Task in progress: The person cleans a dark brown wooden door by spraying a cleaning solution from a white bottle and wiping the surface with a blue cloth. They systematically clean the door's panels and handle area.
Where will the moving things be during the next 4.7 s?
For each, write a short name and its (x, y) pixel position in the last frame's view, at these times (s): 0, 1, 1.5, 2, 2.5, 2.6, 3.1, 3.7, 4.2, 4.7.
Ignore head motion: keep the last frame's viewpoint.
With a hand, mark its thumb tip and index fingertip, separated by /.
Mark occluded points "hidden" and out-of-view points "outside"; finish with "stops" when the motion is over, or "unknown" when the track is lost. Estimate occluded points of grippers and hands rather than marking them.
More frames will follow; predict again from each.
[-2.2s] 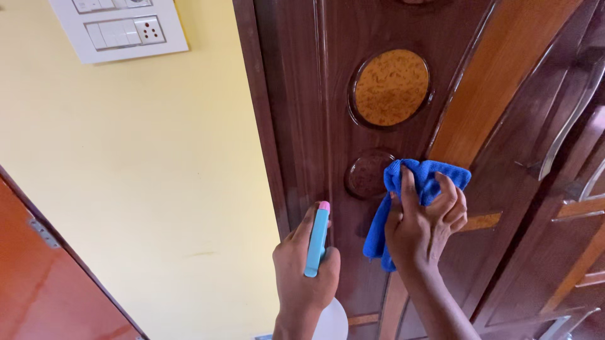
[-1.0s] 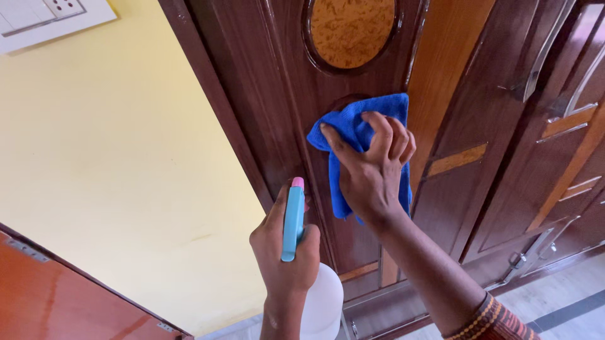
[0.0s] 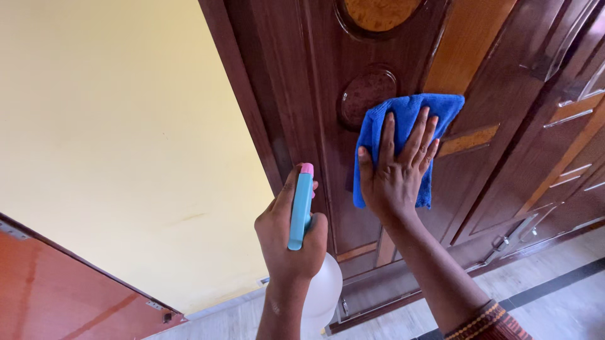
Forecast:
blue cloth: (402, 137) (367, 161) (363, 180) (360, 208) (358, 226) (357, 224) (362, 194) (360, 209) (355, 233) (358, 252)
white spray bottle with teal and pink nozzle: (306, 251) (295, 256) (283, 258) (277, 267) (285, 273) (284, 270) (296, 262) (306, 268) (298, 271) (308, 291)
left hand: (310, 217)/(299, 163) (302, 225)/(297, 173) (295, 226)/(292, 174) (291, 241)/(295, 191) (300, 248)/(300, 196) (300, 246)/(299, 194) (307, 236)/(303, 187) (315, 243)/(310, 200) (308, 252)/(310, 213) (321, 276)/(321, 234)
right hand: (361, 149)/(391, 116) (338, 171)/(341, 151) (330, 192)/(343, 170) (329, 220)/(350, 197) (339, 234)/(366, 209) (337, 229)/(369, 203) (353, 183)/(395, 167) (337, 204)/(392, 178) (338, 232)/(385, 212) (348, 252)/(379, 231)

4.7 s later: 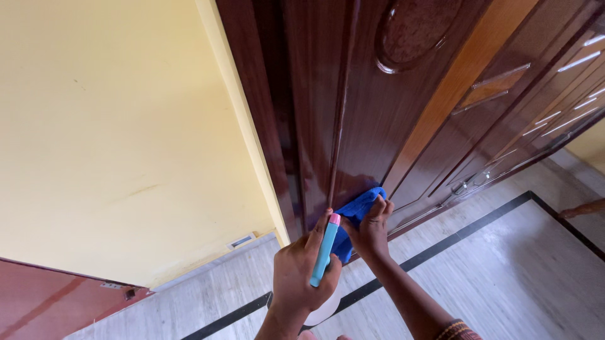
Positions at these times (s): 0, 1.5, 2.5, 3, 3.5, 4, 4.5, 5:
blue cloth: (353, 217) (360, 246) (328, 249) (344, 238) (328, 242) (357, 233) (359, 239) (343, 247)
white spray bottle with teal and pink nozzle: (319, 278) (327, 291) (303, 288) (300, 290) (297, 290) (293, 293) (290, 295) (295, 299)
left hand: (331, 259)/(326, 208) (343, 270)/(337, 254) (314, 270)/(309, 251) (310, 270)/(307, 253) (308, 269)/(305, 255) (303, 273)/(300, 257) (304, 274)/(299, 258) (308, 278)/(303, 264)
right hand: (341, 218)/(375, 194) (361, 239)/(373, 213) (324, 248)/(333, 228) (358, 221)/(376, 205) (329, 246)/(324, 226) (362, 226)/(367, 208) (365, 227)/(374, 210) (345, 241)/(342, 227)

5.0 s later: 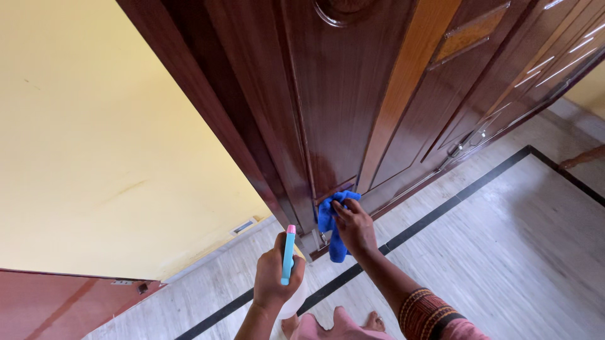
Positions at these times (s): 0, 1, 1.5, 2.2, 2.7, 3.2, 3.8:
blue cloth: (335, 221) (336, 215) (330, 212) (332, 221) (336, 229) (334, 234) (338, 224)
white spray bottle with teal and pink nozzle: (286, 277) (279, 284) (286, 276) (271, 279) stops
left hand: (297, 255)/(292, 242) (287, 262)/(283, 248) (295, 255)/(288, 235) (278, 260)/(273, 244) (272, 262)/(265, 241) (274, 260)/(265, 240) (276, 259)/(270, 239)
right hand: (336, 215)/(332, 201) (346, 200)/(353, 186) (323, 211)/(333, 195) (325, 224)/(325, 213) (331, 227)/(332, 217) (340, 220)/(347, 211) (354, 204)/(359, 197)

